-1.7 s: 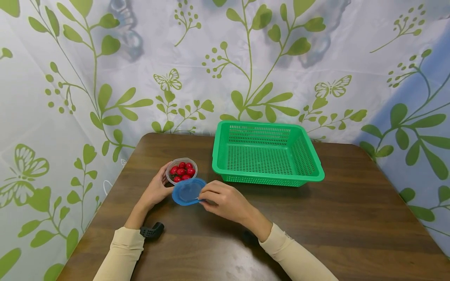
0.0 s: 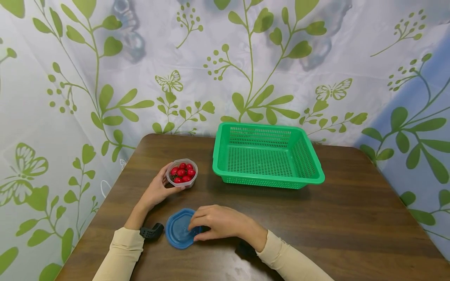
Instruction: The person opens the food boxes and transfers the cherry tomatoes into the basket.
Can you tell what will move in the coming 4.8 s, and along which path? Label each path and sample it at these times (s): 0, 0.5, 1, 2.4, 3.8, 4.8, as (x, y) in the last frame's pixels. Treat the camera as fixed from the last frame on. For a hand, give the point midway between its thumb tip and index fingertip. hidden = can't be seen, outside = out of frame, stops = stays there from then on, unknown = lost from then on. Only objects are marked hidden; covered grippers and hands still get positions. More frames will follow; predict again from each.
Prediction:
right hand: (194, 237) (189, 208) (185, 184) (183, 174) (181, 171) (181, 166)

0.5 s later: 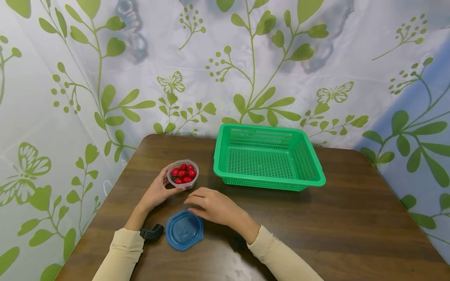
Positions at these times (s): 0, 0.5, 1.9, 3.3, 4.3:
right hand: (189, 209) (186, 185) (184, 174) (182, 172) (183, 167)

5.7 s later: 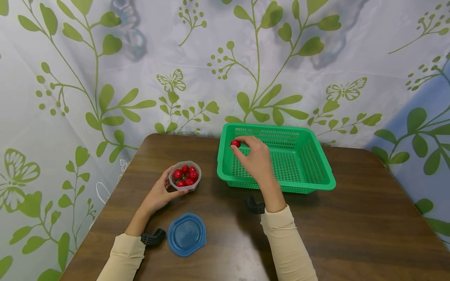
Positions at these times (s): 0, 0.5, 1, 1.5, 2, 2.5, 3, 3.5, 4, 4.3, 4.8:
red cherry tomato: (236, 144) (254, 141) (257, 144) (258, 144) (251, 177) hidden hidden hidden hidden hidden hidden
right hand: (236, 145) (255, 142) (259, 144) (259, 145) (258, 145) (248, 147) (226, 152) (204, 163) (186, 176) stops

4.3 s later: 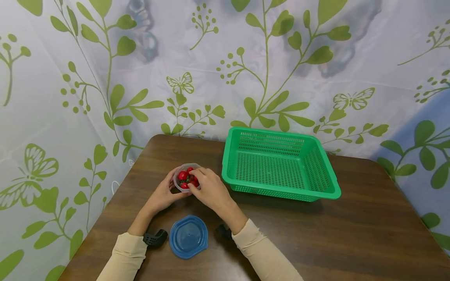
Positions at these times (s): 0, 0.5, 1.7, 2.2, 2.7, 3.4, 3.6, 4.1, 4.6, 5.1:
red cherry tomato: hidden hidden hidden hidden hidden (185, 184) (185, 180) (194, 169) (224, 153) (245, 149)
right hand: (192, 180) (194, 179) (186, 183) (184, 185) (184, 187) (185, 186) (184, 183) (196, 171) (225, 154) (248, 149)

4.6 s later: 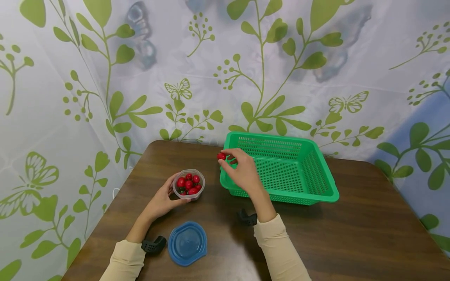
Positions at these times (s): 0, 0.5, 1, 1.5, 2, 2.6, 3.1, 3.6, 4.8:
red cherry tomato: (221, 157) (243, 152) (259, 153) (256, 185) stops
right hand: (223, 158) (246, 153) (261, 153) (261, 154) (258, 152) (241, 149) (217, 153) (198, 167) (190, 187)

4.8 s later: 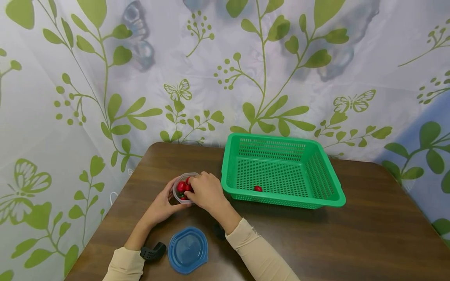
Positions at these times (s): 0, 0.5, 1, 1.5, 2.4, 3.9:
red cherry tomato: hidden (188, 187) (187, 184) (202, 173) (245, 155) (266, 153)
right hand: (190, 190) (189, 189) (188, 185) (203, 176) (246, 156) (269, 155)

